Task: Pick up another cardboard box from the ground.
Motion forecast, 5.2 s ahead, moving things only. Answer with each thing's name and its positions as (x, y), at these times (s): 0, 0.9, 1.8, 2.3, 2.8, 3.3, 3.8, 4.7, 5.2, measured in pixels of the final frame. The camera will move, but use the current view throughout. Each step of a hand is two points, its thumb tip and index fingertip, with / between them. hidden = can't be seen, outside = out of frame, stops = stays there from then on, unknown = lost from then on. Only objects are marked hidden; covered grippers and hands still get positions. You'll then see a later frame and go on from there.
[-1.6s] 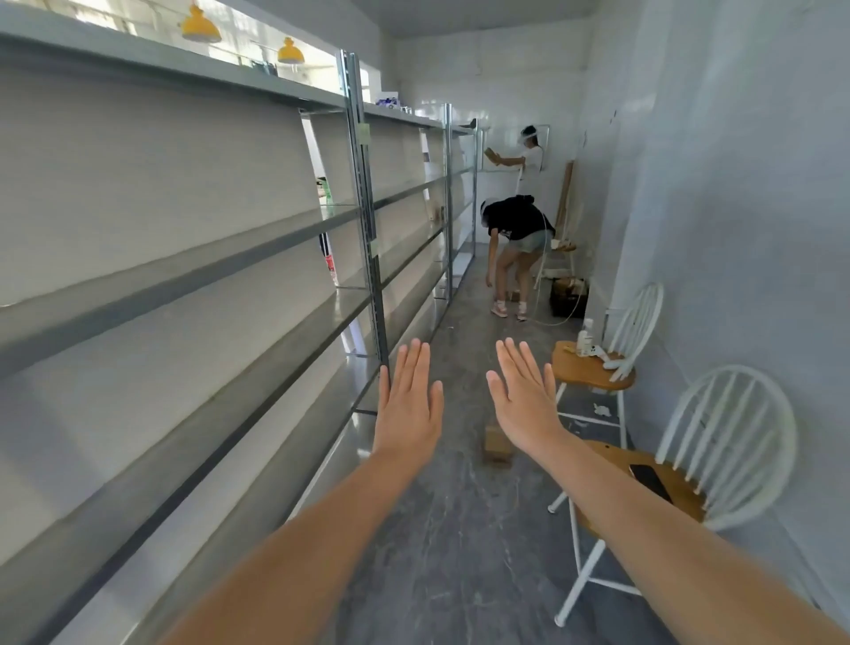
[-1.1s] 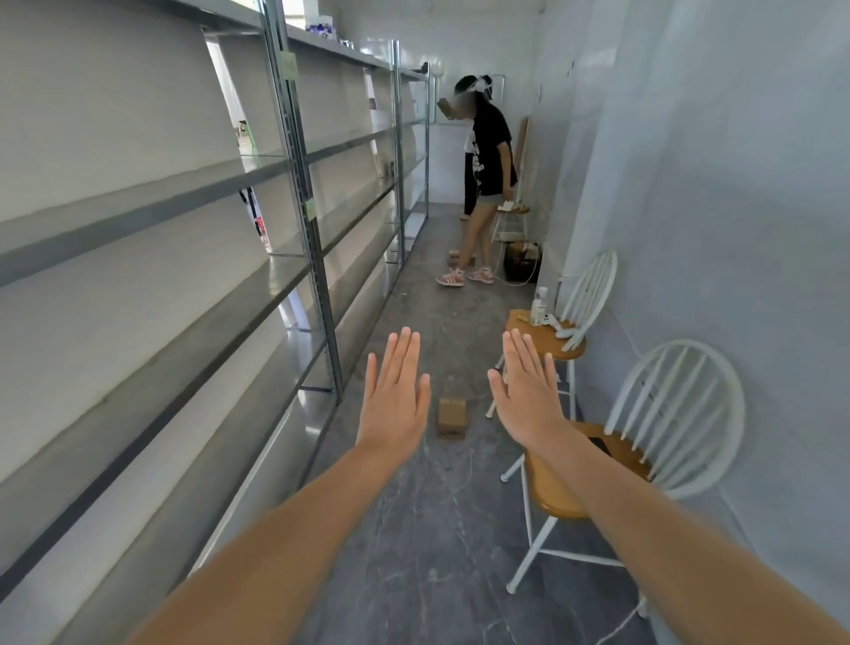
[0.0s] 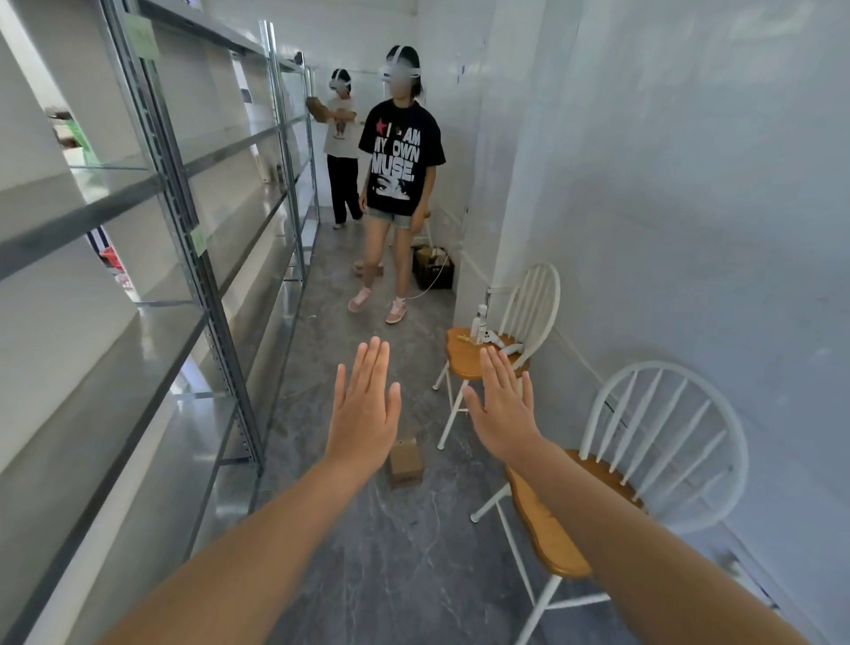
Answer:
small brown cardboard box with green note: (405, 461) (405, 461) (405, 461) (405, 461) (405, 461) (405, 461) (405, 461) (403, 457) (375, 398)
left hand: (392, 380)/(380, 340) (435, 299)/(427, 274) (403, 284)/(396, 268) (384, 265)/(379, 251) (391, 278)/(384, 270) (391, 309)/(383, 302) (390, 384)/(383, 380) (386, 450)/(388, 461) (357, 394)/(353, 400)
right hand: (469, 381)/(485, 347) (473, 306)/(480, 288) (430, 288)/(439, 275) (409, 268)/(418, 258) (411, 284)/(418, 277) (418, 318)/(421, 313) (417, 388)/(419, 384) (411, 435)/(411, 440) (388, 378)/(386, 384)

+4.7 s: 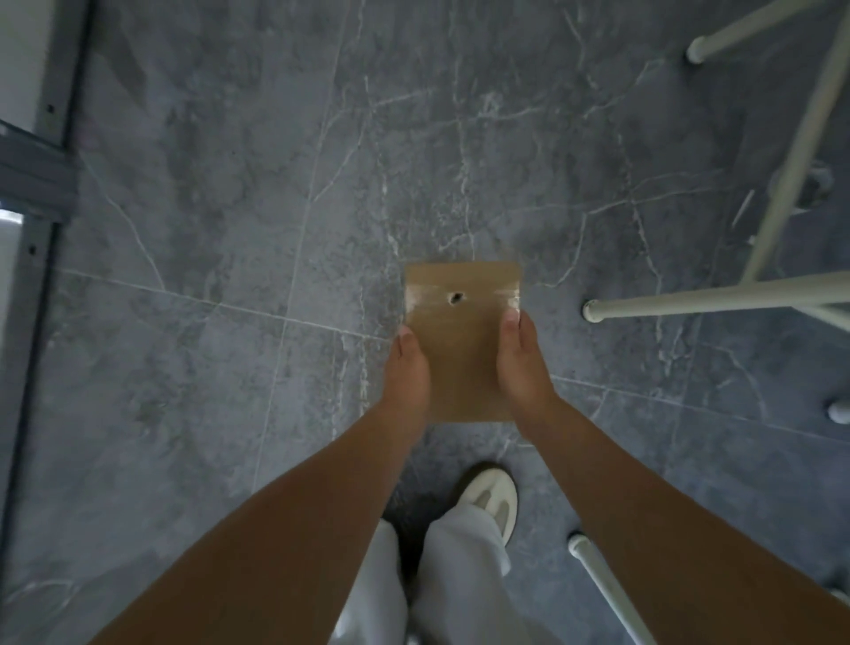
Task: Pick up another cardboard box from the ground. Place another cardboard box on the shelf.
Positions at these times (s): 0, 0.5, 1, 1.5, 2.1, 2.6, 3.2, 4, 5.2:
small brown cardboard box with green note: (461, 342) (268, 205) hidden hidden hidden hidden hidden hidden hidden
left hand: (403, 326)/(410, 335) outside/(62, 170) unknown
right hand: (516, 309)/(508, 303) outside/(441, 66) unknown

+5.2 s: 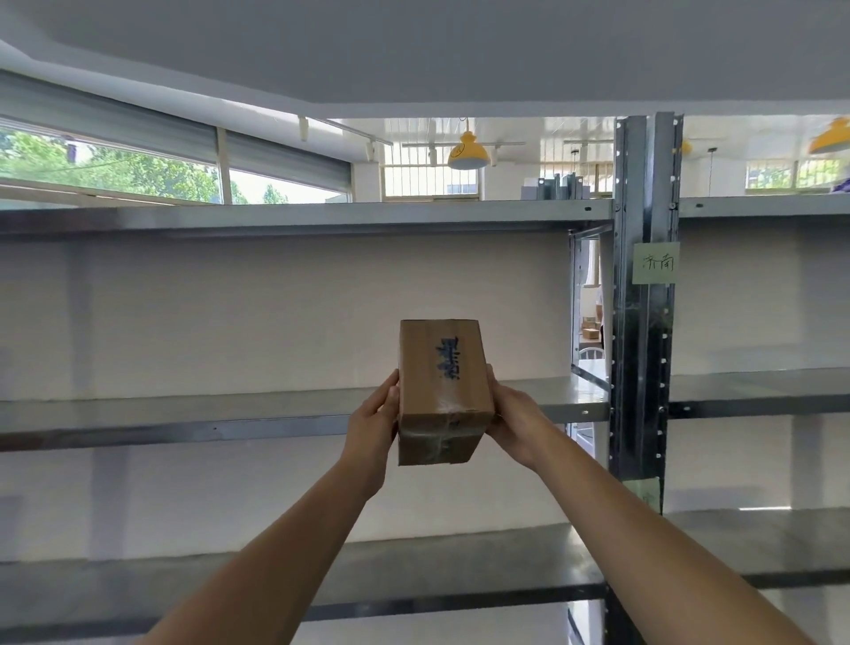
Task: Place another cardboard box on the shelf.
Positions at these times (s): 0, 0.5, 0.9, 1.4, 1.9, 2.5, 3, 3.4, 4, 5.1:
small brown cardboard box with green note: (442, 390) (450, 421) (449, 414) (448, 409) (453, 423) (421, 434) (423, 438) (423, 449) (414, 422) (428, 433)
left hand: (396, 383)/(406, 370) (394, 387)/(408, 404) (406, 394)/(412, 397) (394, 401)/(413, 410) (412, 416)/(414, 415) (361, 410)/(385, 410) (368, 424)/(363, 387) (347, 395)/(365, 425) (340, 438)/(356, 438) (354, 431)/(380, 420)
right hand: (486, 369)/(459, 385) (490, 381)/(468, 397) (491, 390)/(475, 394) (487, 412)/(476, 385) (489, 416)/(486, 393) (460, 433)/(477, 410) (461, 433)/(493, 397) (457, 441)/(494, 400) (481, 428)/(471, 425) (508, 415)/(496, 398)

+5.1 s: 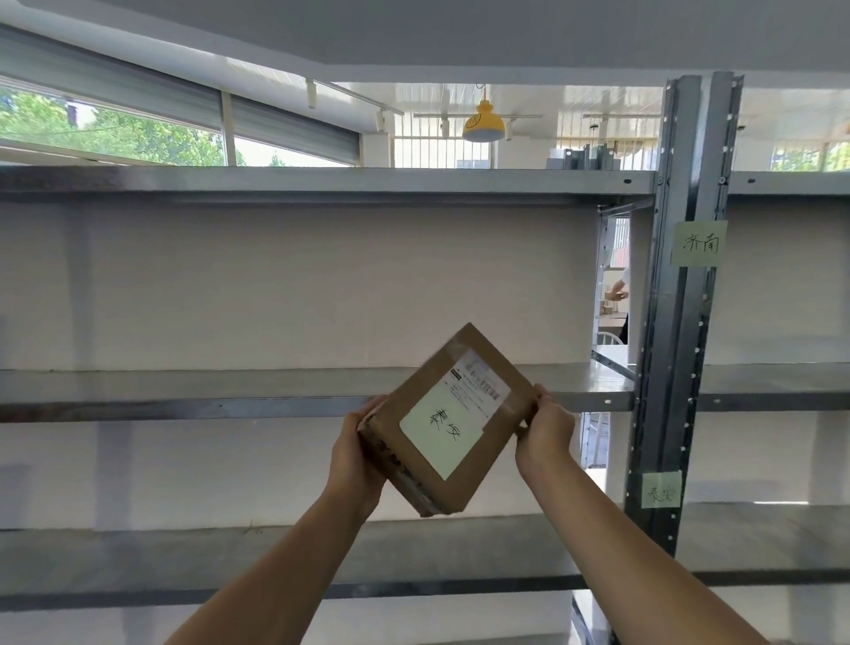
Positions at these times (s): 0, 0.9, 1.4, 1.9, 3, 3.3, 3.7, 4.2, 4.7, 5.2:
small brown cardboard box with green note: (448, 420) (441, 400) (391, 390) (285, 401) outside outside outside outside outside outside
left hand: (369, 415)/(397, 405) (387, 417)/(410, 407) (336, 399)/(359, 390) (227, 429)/(259, 412) outside outside outside outside unknown
right hand: (534, 404)/(522, 385) (501, 377)/(475, 378) (457, 372)/(431, 361) (341, 370)/(334, 349) outside outside outside outside outside outside

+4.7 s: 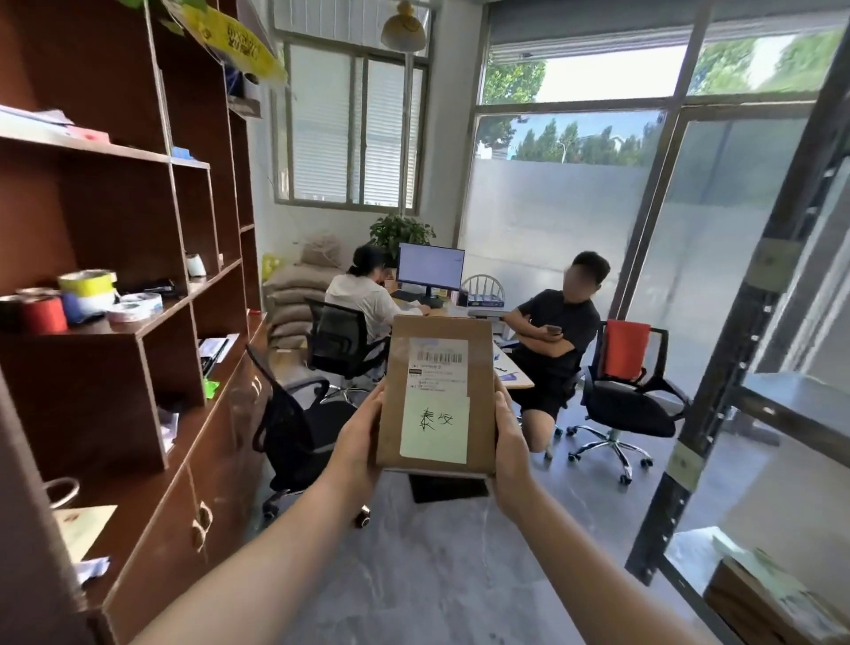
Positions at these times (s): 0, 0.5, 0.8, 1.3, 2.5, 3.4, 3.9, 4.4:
small brown cardboard box with green note: (437, 395) (435, 359) (459, 342) (533, 332) (645, 343) (718, 355) (831, 373) outside
left hand: (392, 391)/(408, 386) (396, 355)/(411, 350) (426, 337)/(441, 335) (503, 325)/(517, 327) (611, 334)/(635, 336) (678, 337)/(709, 339) (770, 348)/(807, 363) outside
right hand: (494, 398)/(478, 376) (479, 364)/(469, 354) (500, 347)/(492, 332) (570, 337)/(566, 324) (684, 348)/(685, 334) (768, 368)/(771, 347) outside outside

